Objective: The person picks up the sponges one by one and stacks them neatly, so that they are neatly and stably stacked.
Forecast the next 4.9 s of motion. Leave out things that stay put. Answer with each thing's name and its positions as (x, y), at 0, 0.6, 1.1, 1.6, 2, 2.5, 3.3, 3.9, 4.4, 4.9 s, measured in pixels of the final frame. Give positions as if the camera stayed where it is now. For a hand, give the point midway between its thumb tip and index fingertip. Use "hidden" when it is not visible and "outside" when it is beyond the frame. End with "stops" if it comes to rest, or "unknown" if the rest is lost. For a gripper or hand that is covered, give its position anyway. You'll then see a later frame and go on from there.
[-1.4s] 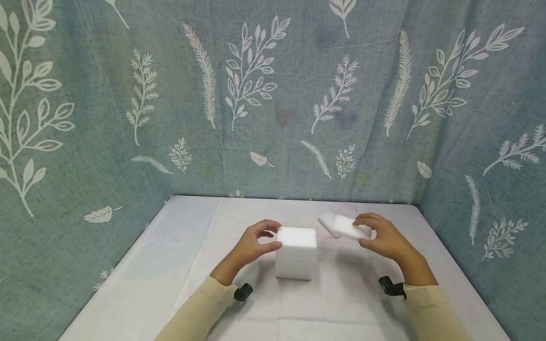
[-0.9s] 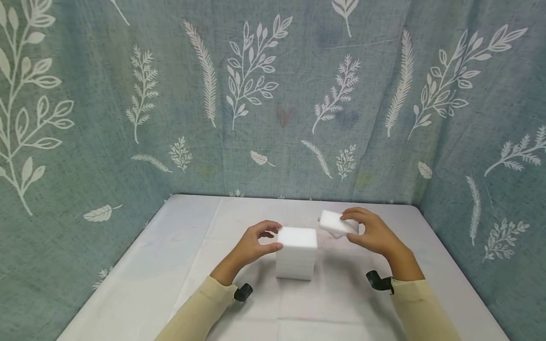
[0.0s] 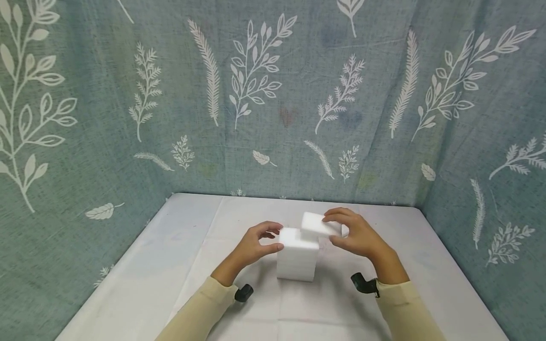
white rectangular sponge: (322, 225) (311, 227) (304, 231) (300, 233) stops
right hand: (316, 228) (307, 230) (299, 233) (296, 236) (295, 237) (295, 237) (303, 230) (321, 219) (326, 221) (324, 225)

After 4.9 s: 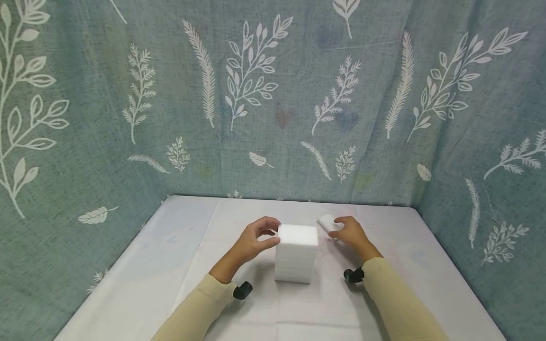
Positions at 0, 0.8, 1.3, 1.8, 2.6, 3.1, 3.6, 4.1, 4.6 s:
white rectangular sponge: (331, 225) (330, 226) (327, 223) (327, 220) (319, 213) (311, 217) (309, 221) (304, 227) (300, 231)
right hand: (321, 226) (324, 228) (322, 226) (321, 223) (314, 216) (309, 221) (306, 224) (301, 229) (297, 233)

